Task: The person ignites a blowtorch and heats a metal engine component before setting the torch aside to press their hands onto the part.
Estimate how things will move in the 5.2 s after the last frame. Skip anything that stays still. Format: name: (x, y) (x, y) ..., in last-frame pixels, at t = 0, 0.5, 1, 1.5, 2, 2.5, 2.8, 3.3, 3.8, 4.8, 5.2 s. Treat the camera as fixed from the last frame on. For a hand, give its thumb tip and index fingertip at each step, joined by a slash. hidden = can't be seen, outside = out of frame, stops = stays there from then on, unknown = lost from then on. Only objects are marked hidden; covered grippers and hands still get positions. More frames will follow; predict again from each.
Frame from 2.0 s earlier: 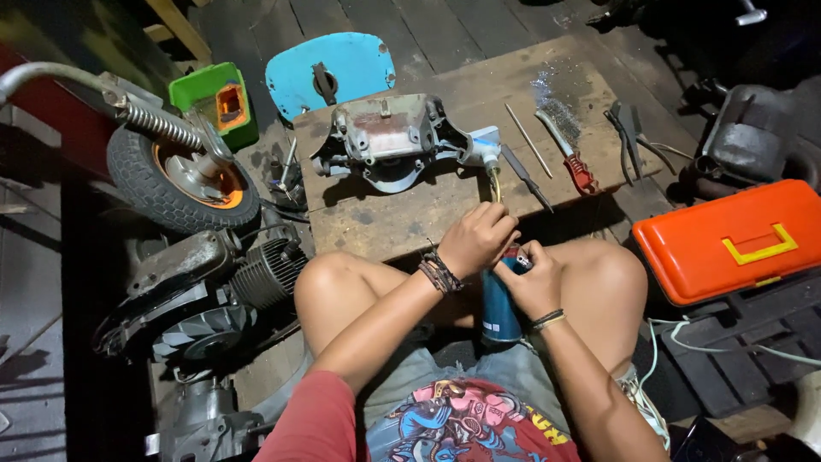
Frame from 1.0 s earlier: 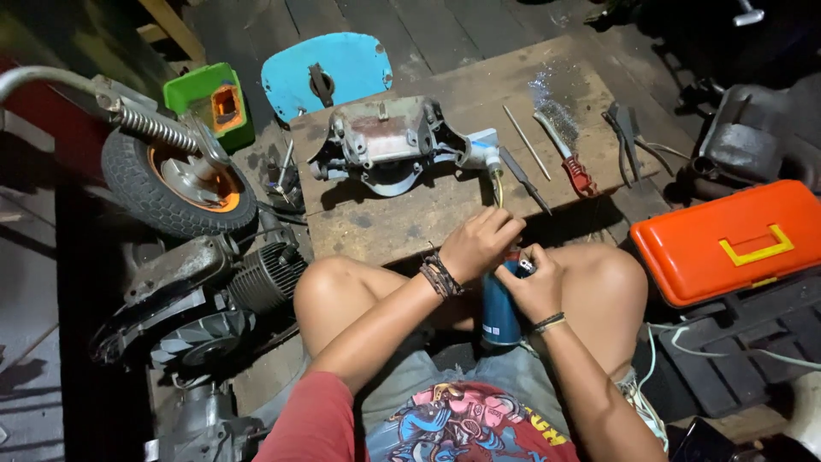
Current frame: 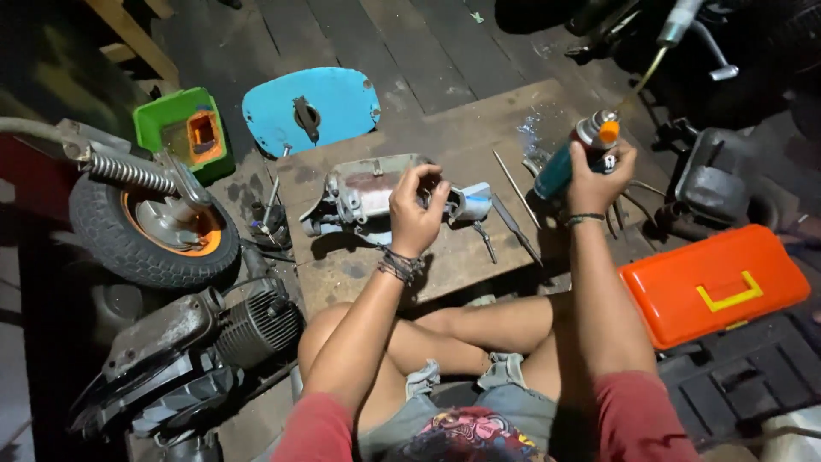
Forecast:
teal gas canister blowtorch: (571, 160) (524, 120) (518, 124) (519, 125) stops
small blue lighter: (608, 162) (552, 114) (545, 117) (549, 122) (516, 212) (524, 222) (526, 223) (526, 223) hidden hidden hidden
short thin metal tool: (486, 243) (486, 243) (486, 243) (486, 243) (486, 243) (486, 243) (489, 239) (511, 225) (517, 223) (496, 210) (499, 210)
left hand: (445, 177)/(440, 166) (439, 171)/(434, 160) (430, 173)/(423, 166) (435, 189)/(430, 181) (434, 190)/(423, 185) (419, 215)/(399, 182) (422, 228)/(405, 202) (424, 241)/(407, 210) (422, 251)/(398, 203) stops
right hand: (575, 141)/(605, 155) (522, 109)/(555, 106) (518, 117)/(548, 114) (521, 126)/(551, 120) (505, 215)/(521, 206) (520, 235)/(532, 219) (491, 250)/(505, 244) (515, 241)/(527, 242) (514, 218)/(524, 220) (495, 219)/(499, 220) (500, 215)/(505, 218)

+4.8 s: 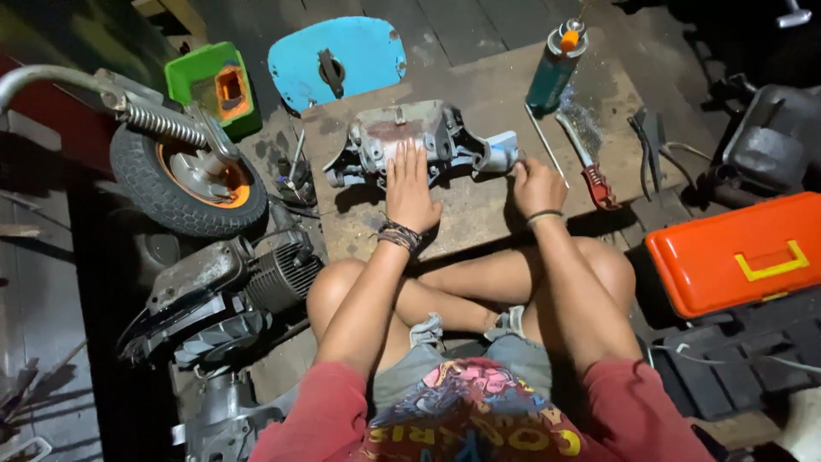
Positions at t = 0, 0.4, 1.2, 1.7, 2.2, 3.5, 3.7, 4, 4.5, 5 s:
short thin metal tool: (518, 160) (521, 161) (517, 154) (532, 147) (516, 155) stops
right hand: (517, 172)/(521, 174) (522, 168)/(527, 172) (520, 155)/(525, 155) (531, 151)/(547, 158) (518, 154)/(523, 154) (519, 157)/(524, 161) (525, 157)/(534, 161) (517, 152)/(524, 160) (519, 156)/(527, 160) (523, 159)/(530, 162)

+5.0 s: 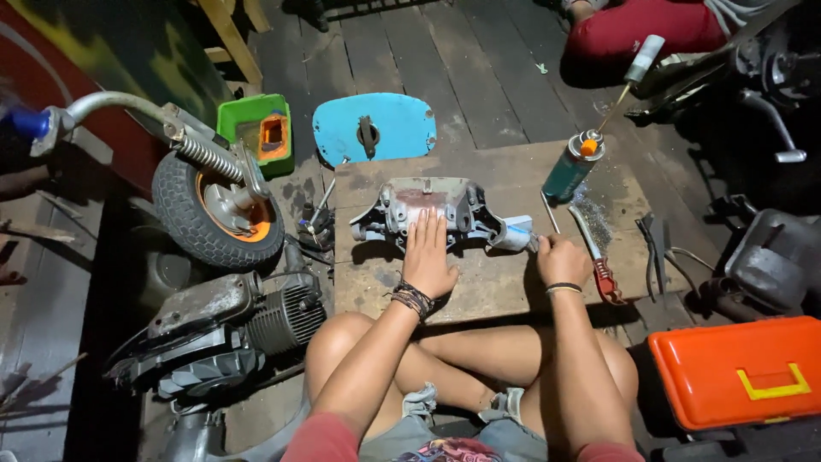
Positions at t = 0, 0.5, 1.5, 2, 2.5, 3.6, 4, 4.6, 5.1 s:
right hand: (537, 240)/(544, 244) (536, 237)/(540, 240) (541, 230)/(547, 231) (533, 225)/(540, 227) (529, 232)/(536, 235) (537, 230)/(547, 230) (546, 239)/(557, 240) (531, 238)/(537, 238) (533, 239)/(540, 238)

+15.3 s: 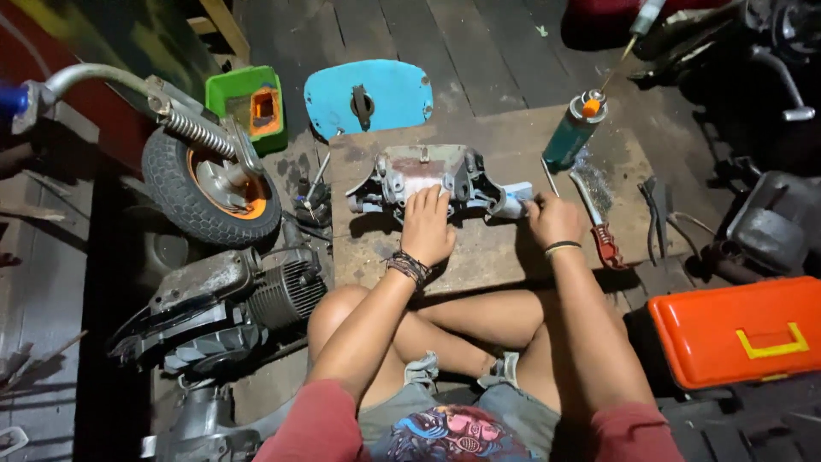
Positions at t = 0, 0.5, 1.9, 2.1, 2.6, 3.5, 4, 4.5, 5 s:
short thin metal tool: (526, 203) (538, 211) (539, 206) (525, 199) (518, 205) (521, 201) (527, 207) (539, 212) (543, 215)
right hand: (530, 208)/(535, 205) (537, 212)/(546, 206) (539, 213)/(546, 210) (529, 202)/(536, 200) (525, 205)/(532, 202) (521, 205)/(525, 203) (529, 208)/(533, 206) (538, 211)/(544, 208) (543, 213)/(550, 214)

